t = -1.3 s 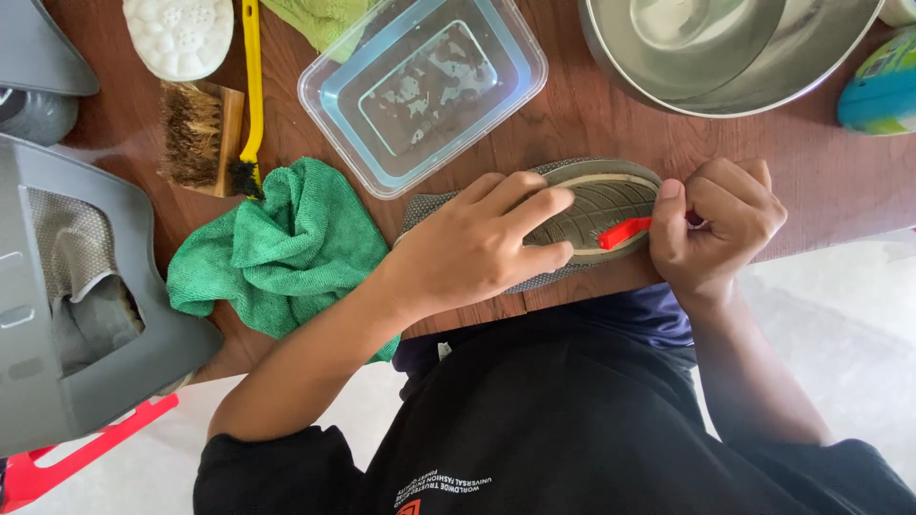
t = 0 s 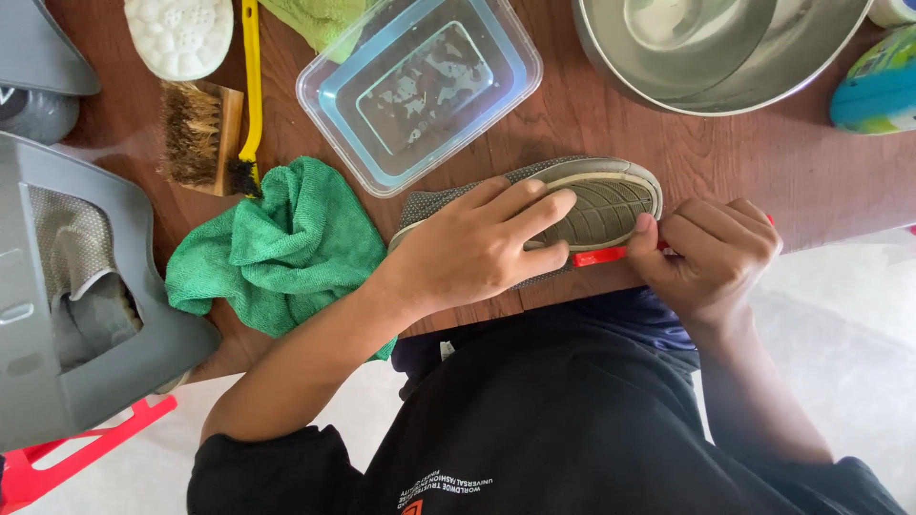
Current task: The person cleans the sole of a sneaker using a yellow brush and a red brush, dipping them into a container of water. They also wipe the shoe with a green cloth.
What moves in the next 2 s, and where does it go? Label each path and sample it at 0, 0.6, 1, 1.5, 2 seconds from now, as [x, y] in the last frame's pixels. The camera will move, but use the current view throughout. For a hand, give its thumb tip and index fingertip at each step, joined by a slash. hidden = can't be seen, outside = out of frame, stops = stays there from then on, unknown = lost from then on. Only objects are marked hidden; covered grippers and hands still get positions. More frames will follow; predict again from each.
left hand: [546, 226]/[554, 243] [552, 233]/[553, 239] [544, 222]/[551, 242] [548, 222]/[538, 239] [545, 225]/[533, 243]
right hand: [651, 206]/[678, 262] [648, 201]/[682, 258] [649, 200]/[684, 256] [631, 225]/[659, 242] [626, 234]/[656, 241]

